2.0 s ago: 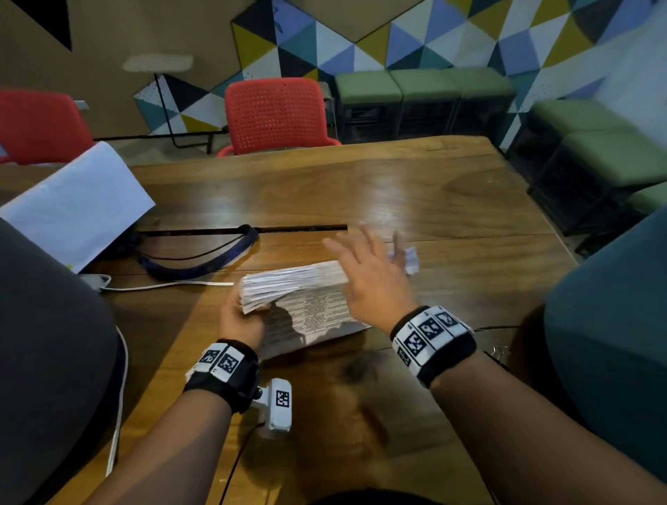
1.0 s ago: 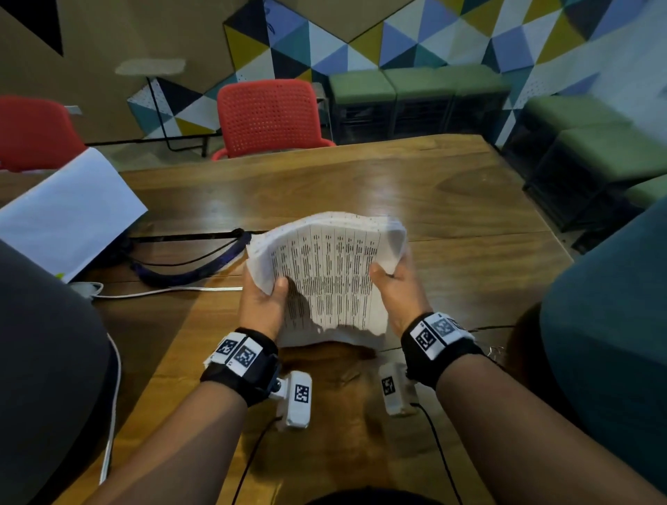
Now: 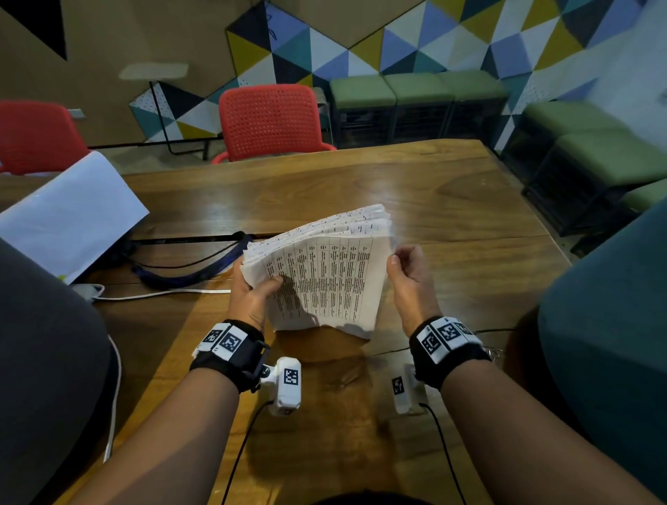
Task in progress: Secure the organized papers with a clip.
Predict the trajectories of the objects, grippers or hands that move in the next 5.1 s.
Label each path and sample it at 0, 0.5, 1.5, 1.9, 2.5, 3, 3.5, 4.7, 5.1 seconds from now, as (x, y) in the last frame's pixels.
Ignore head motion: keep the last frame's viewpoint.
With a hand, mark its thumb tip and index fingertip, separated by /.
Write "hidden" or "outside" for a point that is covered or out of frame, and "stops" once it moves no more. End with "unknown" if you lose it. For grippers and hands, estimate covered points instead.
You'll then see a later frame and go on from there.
stack of printed papers: (323, 275) (320, 273) (314, 274) (312, 276) (306, 278) (308, 282) (314, 285) (316, 287) (322, 260)
left hand: (280, 279)/(262, 254) (277, 277)/(272, 259) (275, 272)/(271, 255) (275, 274)/(272, 257) (259, 265)/(256, 246) (260, 280)/(254, 259) (279, 303)/(254, 258) (274, 294)/(255, 266) (278, 264)/(263, 242)
right hand: (389, 258)/(388, 256) (393, 263)/(380, 226) (354, 254)/(350, 238) (345, 258)/(346, 250) (352, 252)/(365, 249) (357, 289)/(362, 229) (362, 286)/(355, 249) (360, 288)/(366, 246) (374, 258)/(378, 241)

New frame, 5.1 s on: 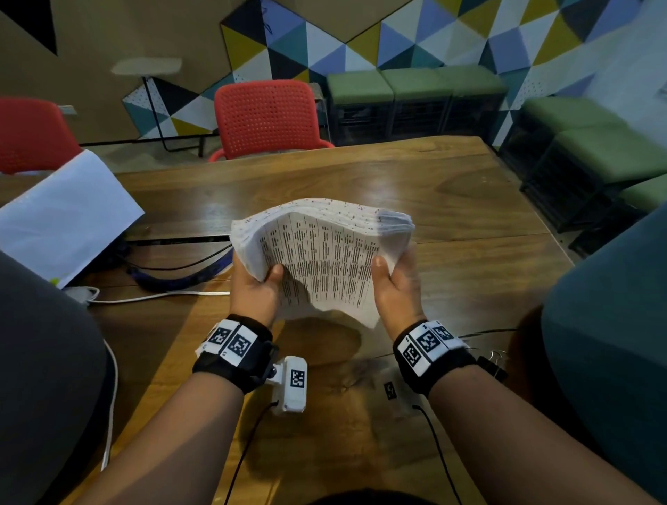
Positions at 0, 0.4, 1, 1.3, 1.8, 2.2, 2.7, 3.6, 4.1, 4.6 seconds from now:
stack of printed papers: (323, 262) (327, 281) (351, 381) (353, 383) (358, 384) (357, 383) (354, 389) (352, 385) (349, 383) (347, 381)
black binder clip: (492, 368) (492, 368) (492, 368) (492, 368) (429, 359) (386, 353) (340, 346) (333, 328) (324, 296) (325, 294)
left hand: (278, 268)/(262, 245) (297, 301)/(281, 282) (318, 357)/(298, 354) (313, 369)/(298, 363) (318, 368)/(296, 361) (318, 368)/(296, 361) (317, 367)/(296, 355) (312, 330)/(303, 326) (313, 327)/(308, 311) (313, 326)/(309, 307)
right hand: (376, 260)/(381, 243) (371, 292)/(376, 276) (395, 356)/(396, 349) (397, 362)/(401, 354) (457, 341)/(463, 324) (455, 345)/(453, 337) (354, 334)/(357, 332) (334, 310)/(337, 319) (328, 280)/(327, 278) (331, 277)/(327, 280)

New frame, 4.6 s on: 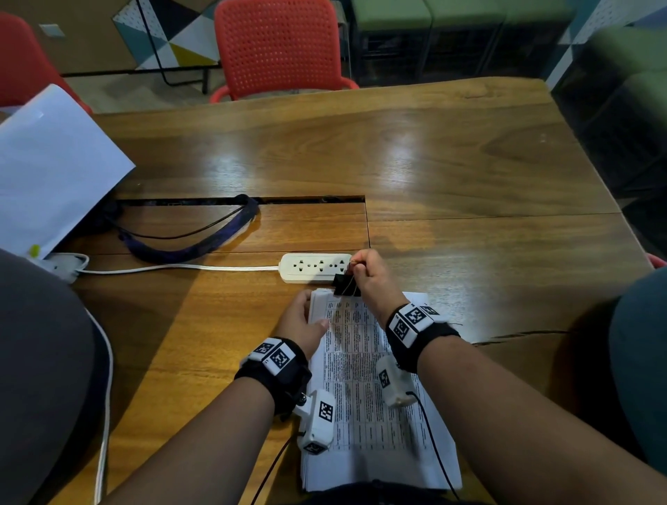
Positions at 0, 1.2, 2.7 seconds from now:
stack of printed papers: (367, 387) (371, 396) (359, 399)
black binder clip: (346, 284) (333, 296) (311, 304)
left hand: (330, 319)/(326, 297) (315, 297)/(313, 303) (289, 312)/(286, 307)
right hand: (354, 263)/(349, 265) (356, 340)/(336, 332) (403, 374)/(406, 363)

